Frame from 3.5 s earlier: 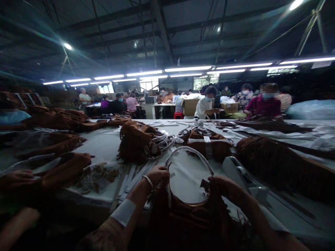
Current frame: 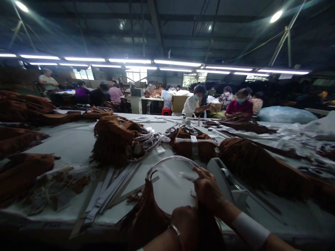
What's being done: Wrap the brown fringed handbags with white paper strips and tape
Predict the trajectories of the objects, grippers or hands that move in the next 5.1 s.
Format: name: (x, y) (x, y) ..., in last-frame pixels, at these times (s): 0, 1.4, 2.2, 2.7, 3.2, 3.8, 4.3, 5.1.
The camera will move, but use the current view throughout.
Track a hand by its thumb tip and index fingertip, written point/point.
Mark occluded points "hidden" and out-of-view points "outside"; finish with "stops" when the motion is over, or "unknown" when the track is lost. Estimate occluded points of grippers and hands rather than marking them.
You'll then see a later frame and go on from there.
brown fringed handbag with white-wrapped handle: (167, 227) (180, 224) (175, 225) (177, 223) (177, 221) (175, 223) (176, 223) (178, 214)
left hand: (203, 221)/(198, 220) (191, 196)/(186, 195) (154, 192)/(156, 187) (164, 188)/(164, 180) (164, 244)/(163, 220) (169, 206)/(159, 211) (170, 230)/(164, 207) (173, 218)/(170, 221)
right hand: (196, 183)/(193, 186) (210, 192)/(210, 185) (197, 211)/(193, 196) (202, 224)/(192, 211) (197, 224)/(191, 222) (183, 220)/(179, 208) (180, 208)/(185, 219) (173, 214)/(181, 219)

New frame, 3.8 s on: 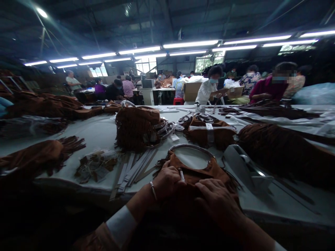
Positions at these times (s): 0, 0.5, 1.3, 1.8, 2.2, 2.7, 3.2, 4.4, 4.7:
brown fringed handbag with white-wrapped handle: (193, 197) (193, 197) (195, 191) (196, 196) (196, 200) (197, 199) (199, 195) (195, 187) (195, 187)
left hand: (186, 183)/(177, 187) (188, 201)/(182, 184) (190, 194)/(187, 196) (191, 203)/(188, 200) (195, 213)/(190, 198) (192, 185)/(183, 194) (202, 178)/(197, 171) (198, 174)/(191, 168) (201, 176)/(203, 170)
right hand: (199, 195)/(195, 185) (196, 186)/(201, 195) (190, 191)/(198, 195) (205, 207)/(202, 205) (205, 201)/(214, 208) (211, 207)/(206, 194) (199, 202)/(198, 200) (215, 194)/(219, 199) (212, 188)/(215, 195)

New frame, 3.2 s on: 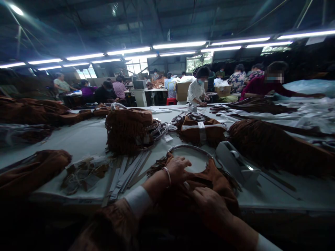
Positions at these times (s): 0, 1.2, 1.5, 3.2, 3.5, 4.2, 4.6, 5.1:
brown fringed handbag with white-wrapped handle: (193, 195) (189, 187) (189, 187) (189, 185) (189, 184) (188, 184) (188, 185) (188, 187)
left hand: (195, 178)/(190, 171) (192, 174)/(185, 168) (194, 175)/(196, 169) (226, 205)/(221, 205) (226, 203)/(225, 202) (222, 202)/(221, 202) (225, 212)/(218, 205) unknown
right hand: (192, 202)/(192, 200) (208, 192)/(212, 197) (205, 187)/(209, 193) (210, 162)/(213, 165) (215, 161)/(218, 166) (223, 186)/(225, 186) (211, 159)/(215, 163) (197, 161)/(197, 161)

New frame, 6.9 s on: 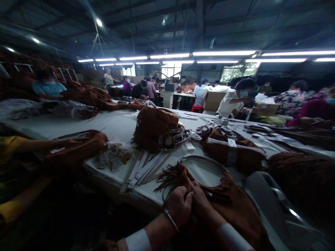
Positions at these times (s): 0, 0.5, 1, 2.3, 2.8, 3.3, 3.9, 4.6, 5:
left hand: (190, 193)/(187, 201) (186, 176)/(184, 179) (179, 176)/(179, 178) (185, 167)/(180, 169) (183, 169)/(180, 169) unknown

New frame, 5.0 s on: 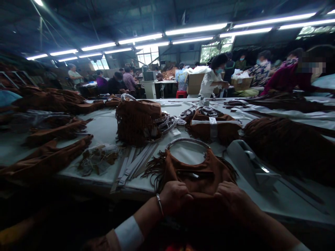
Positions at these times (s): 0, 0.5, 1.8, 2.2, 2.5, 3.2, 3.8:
left hand: (193, 198)/(184, 199) (203, 217)/(195, 197) (196, 217)/(187, 201) (185, 200)/(178, 199) (184, 192)/(179, 193) (180, 186)/(176, 189) (170, 168)/(165, 167)
right hand: (214, 194)/(219, 202) (203, 200)/(207, 206) (213, 201)/(214, 203) (216, 196)/(217, 200) (214, 192)/(216, 198) (199, 213)/(184, 195) (200, 210)/(186, 195)

